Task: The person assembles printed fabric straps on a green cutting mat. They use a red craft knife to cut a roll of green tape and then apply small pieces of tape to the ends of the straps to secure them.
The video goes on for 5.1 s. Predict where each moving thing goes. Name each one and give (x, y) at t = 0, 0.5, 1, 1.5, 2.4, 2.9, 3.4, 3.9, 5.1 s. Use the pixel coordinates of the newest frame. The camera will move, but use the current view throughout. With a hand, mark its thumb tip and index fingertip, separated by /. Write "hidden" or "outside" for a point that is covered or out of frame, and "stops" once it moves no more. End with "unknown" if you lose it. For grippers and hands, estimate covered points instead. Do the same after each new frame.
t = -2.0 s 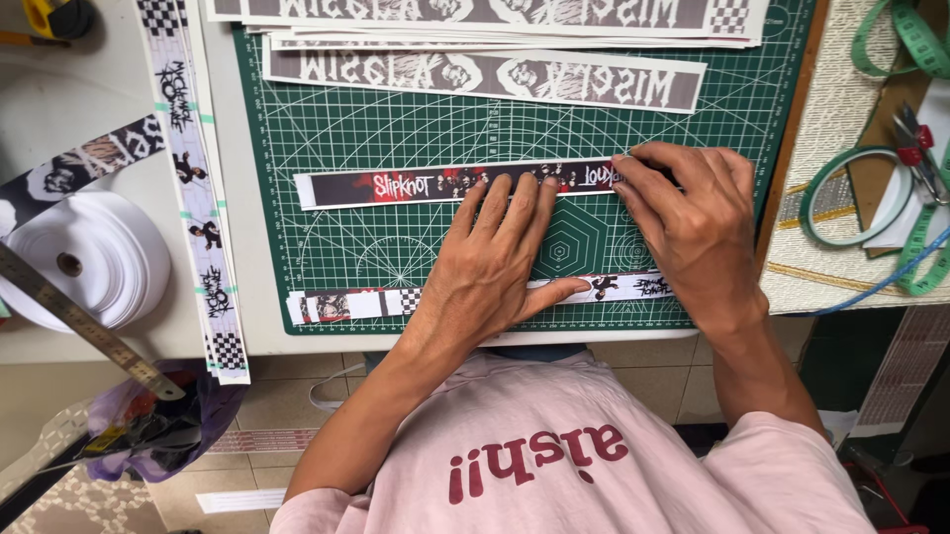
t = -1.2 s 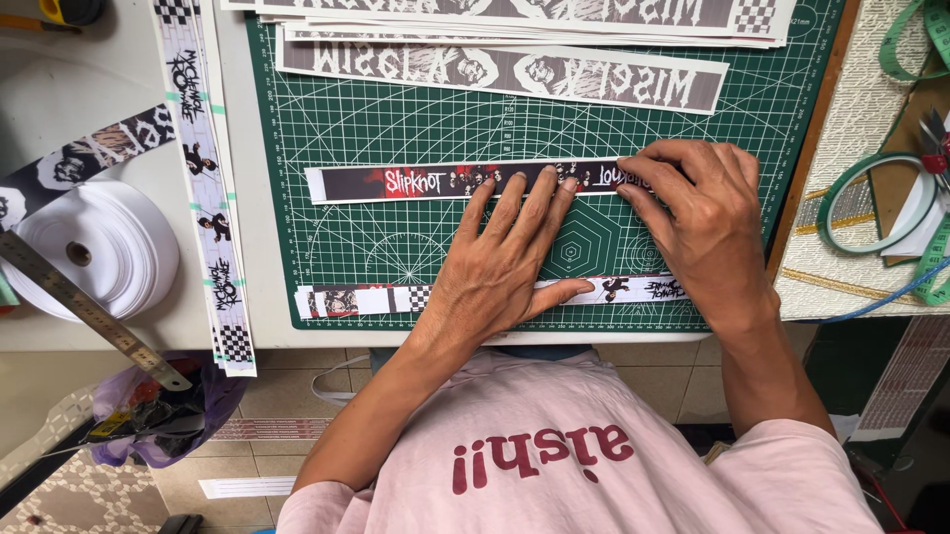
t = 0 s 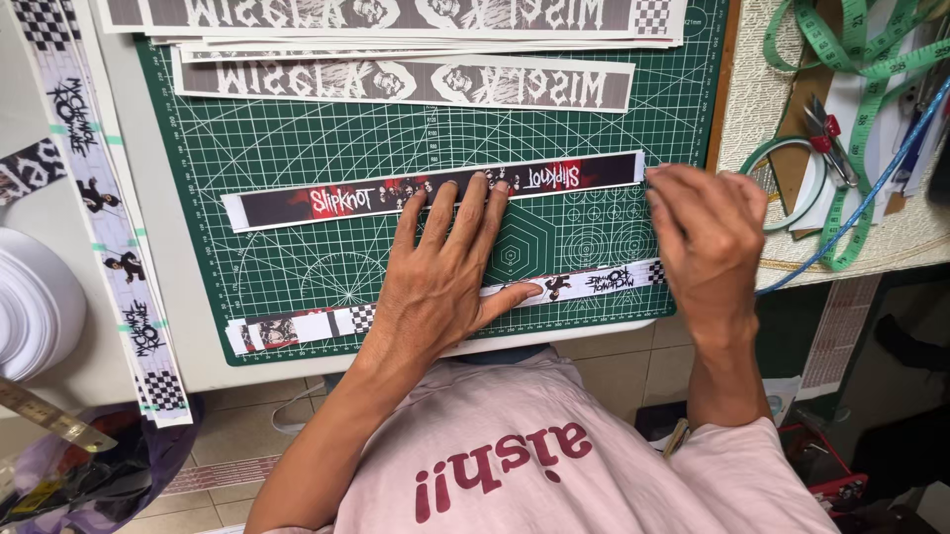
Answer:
black Slipknot strap: (438, 190) (434, 194) (446, 186) (444, 188) (444, 189) (445, 191) (453, 187) (449, 181) (456, 179)
left hand: (542, 292)/(499, 185) (534, 289)/(484, 187) (529, 278)/(476, 181) (369, 279)/(291, 197) (320, 293)/(253, 218) (312, 279)/(242, 221) (493, 262)/(437, 188) (524, 252)/(457, 178) (597, 249)/(554, 177)
right hand: (649, 194)/(653, 178) (617, 200)/(623, 190) (616, 201)/(612, 190) (623, 197)/(620, 189) (624, 199)/(622, 187) (607, 198)/(613, 191) (603, 195)/(609, 181) (595, 189)/(603, 174) (646, 173)/(656, 128)

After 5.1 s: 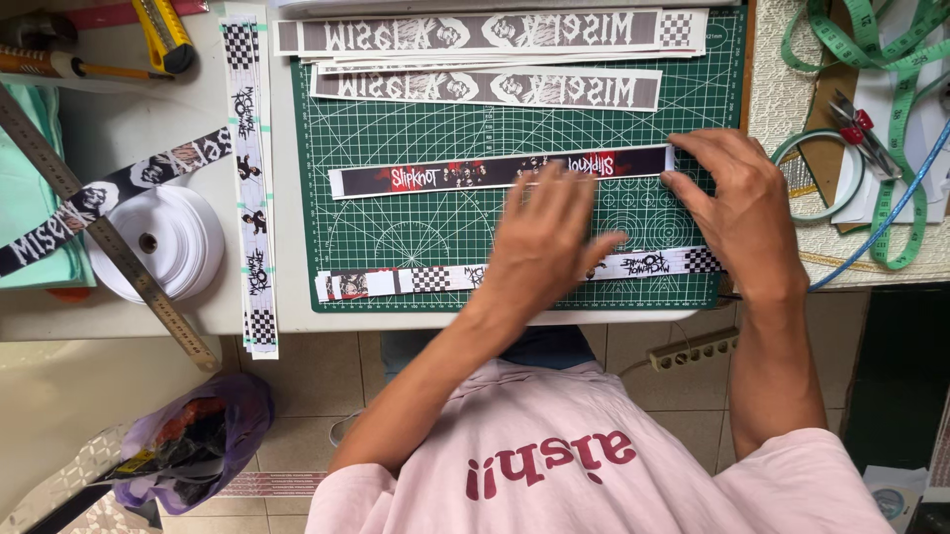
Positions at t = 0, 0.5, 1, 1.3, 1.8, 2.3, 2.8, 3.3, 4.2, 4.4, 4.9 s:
green tape roll: (815, 177) (815, 177) (815, 177) (815, 177) (815, 177) (815, 177) (815, 177) (832, 124) (723, 333) (701, 424) (678, 427)
black Slipknot strap: (505, 171) (499, 165) (500, 162) (502, 159) (501, 158) (498, 156) (512, 153) (537, 115) stops
left hand: (625, 237)/(588, 178) (659, 246)/(641, 159) (660, 251)/(643, 164) (660, 246)/(640, 159) (660, 249)/(640, 161) (660, 250)/(642, 161) (654, 243)/(637, 155) (664, 235)/(656, 159) (735, 378)/(757, 255) (708, 408)/(759, 349) (687, 410)/(752, 375)
right hand: (669, 173)/(675, 134) (669, 159)/(670, 129) (670, 163)/(670, 126) (678, 164)/(675, 124) (675, 169)/(671, 127) (675, 166)/(672, 127) (678, 178)/(677, 146) (821, 156)/(831, 139) (741, 356)/(742, 323) (732, 390)/(753, 358) (707, 400)/(736, 395)

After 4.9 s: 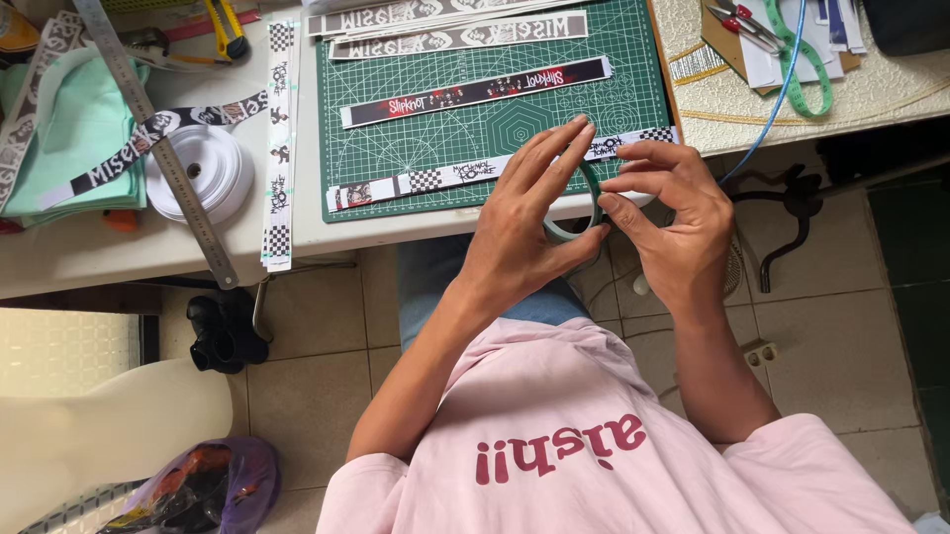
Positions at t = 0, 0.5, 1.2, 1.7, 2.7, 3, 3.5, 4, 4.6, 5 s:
green tape roll: (573, 202) (588, 230) (577, 259) (575, 318) (468, 296) (476, 297) (491, 304) (495, 304) (491, 288) (506, 285)
red-handled snips: (747, 25) (747, 25) (747, 25) (747, 25) (583, 195) (533, 247) (523, 249) (528, 253) (559, 220) (545, 221)
left hand: (598, 234)/(591, 128) (611, 280)/(591, 171) (601, 271)/(597, 178) (596, 330)/(598, 257) (500, 312)/(505, 213) (506, 312)/(512, 216) (522, 323)/(535, 230) (529, 326)/(537, 232) (527, 318)/(515, 211) (537, 314)/(516, 209)
right hand: (598, 201)/(609, 181) (594, 189)/(609, 177) (594, 191)/(600, 173) (600, 255)/(586, 250) unknown

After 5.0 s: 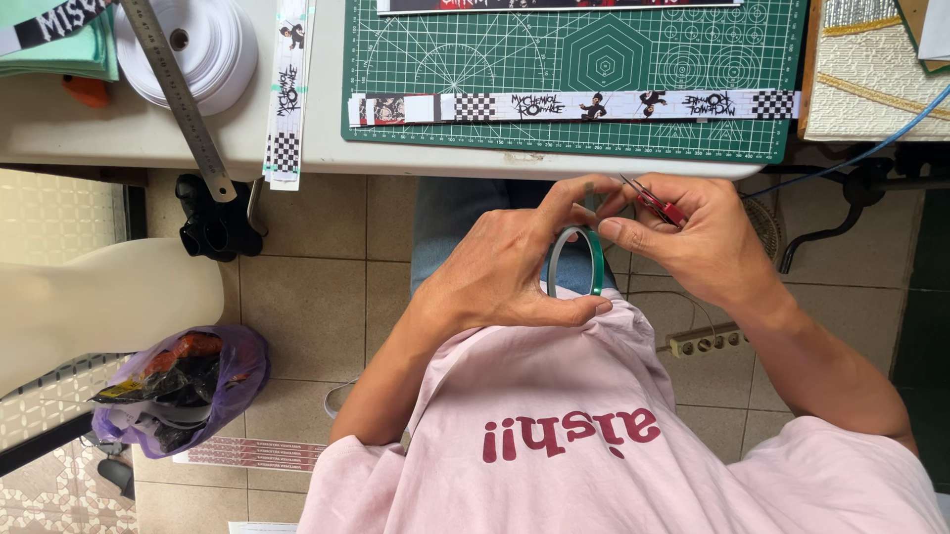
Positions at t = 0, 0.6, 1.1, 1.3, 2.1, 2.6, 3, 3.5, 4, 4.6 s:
green tape roll: (576, 270) (583, 273) (583, 276) (583, 284) (570, 287) (576, 297) (577, 299) (580, 297) (580, 295) (580, 245)
red-handled snips: (658, 205) (677, 194) (682, 190) (675, 183) (675, 237) (620, 242) (616, 247) (617, 243) (618, 242) (699, 226)
left hand: (600, 307)/(603, 171) (607, 307)/(605, 201) (607, 305)/(608, 202) (604, 312)/(613, 206) (588, 318)/(605, 191) (597, 325)/(619, 205) (595, 328)/(616, 209) (597, 330)/(620, 211) (595, 328)/(617, 204) (608, 291)/(598, 152)
right hand: (607, 226)/(603, 204) (617, 211)/(619, 206) (614, 209)/(621, 203) (616, 215)/(610, 189) (684, 222)/(642, 251) (628, 245)/(616, 261) (626, 251)/(618, 261) (622, 248)/(616, 258) (622, 249)/(619, 264) (620, 250)/(614, 201)

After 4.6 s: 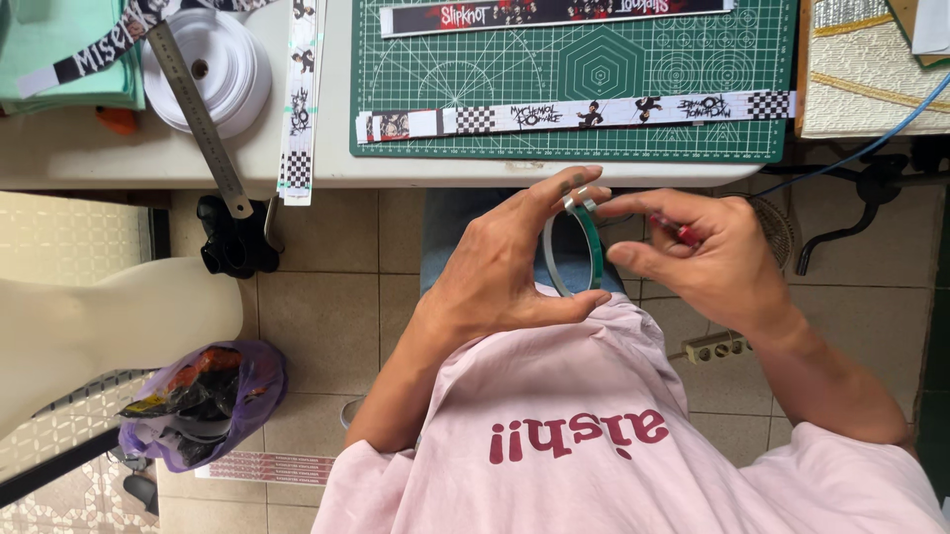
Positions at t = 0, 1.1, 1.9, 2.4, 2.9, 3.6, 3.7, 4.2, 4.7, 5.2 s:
green tape roll: (573, 252) (582, 263) (582, 300) (574, 290) (570, 296) (568, 298) (567, 299) (567, 242) (563, 237) (591, 249)
red-handled snips: (677, 230) (675, 211) (671, 200) (638, 222) (606, 243) (599, 245) (599, 244) (682, 225) (662, 234) (660, 215)
left hand: (603, 297)/(585, 162) (606, 300)/(592, 207) (600, 324)/(609, 214) (585, 315)/(592, 198) (585, 322)/(595, 204) (580, 326)/(592, 210) (580, 325)/(591, 208) (597, 289)/(567, 168) (597, 273)/(575, 172) (615, 302)/(580, 168)
right hand: (615, 256)/(608, 209) (616, 216)/(623, 207) (615, 226)/(612, 223) (661, 227)/(640, 254) (620, 245)/(615, 270) (613, 251)/(609, 268) (613, 251)/(612, 268) (618, 246)/(618, 195) (602, 239)/(603, 202) (609, 210)/(617, 196)

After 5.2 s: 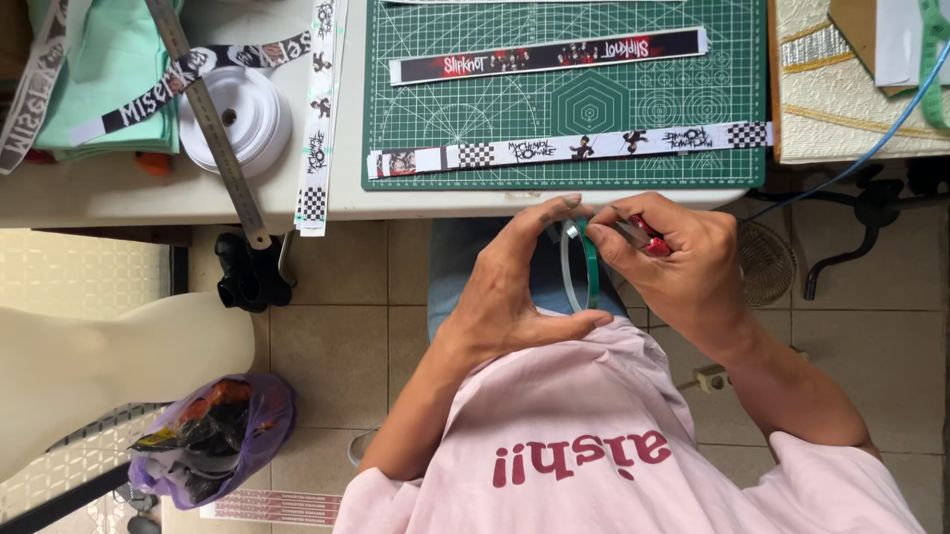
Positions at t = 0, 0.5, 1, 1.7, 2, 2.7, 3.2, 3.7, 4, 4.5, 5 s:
green tape roll: (580, 267) (632, 291) (495, 295) (512, 309) (544, 293) (543, 244) (493, 230) (526, 251) (552, 271) (552, 277) (555, 280)
red-handled snips: (641, 236) (729, 231) (579, 197) (561, 193) (602, 179) hidden hidden (600, 203) (598, 220) (590, 229) (590, 230)
left hand: (604, 316)/(567, 194) (636, 353)/(611, 205) (523, 343)/(413, 193) (538, 327)/(437, 181) (558, 339)/(479, 191) (568, 230)/(517, 158) (537, 236)/(440, 130) (555, 284)/(462, 120) (582, 308)/(500, 141) (586, 314)/(512, 149) (586, 318)/(516, 152)
right hand: (596, 232)/(603, 220) (662, 228)/(675, 224) (524, 212)/(533, 207) (511, 222)/(520, 209) (569, 213)/(567, 204) unknown

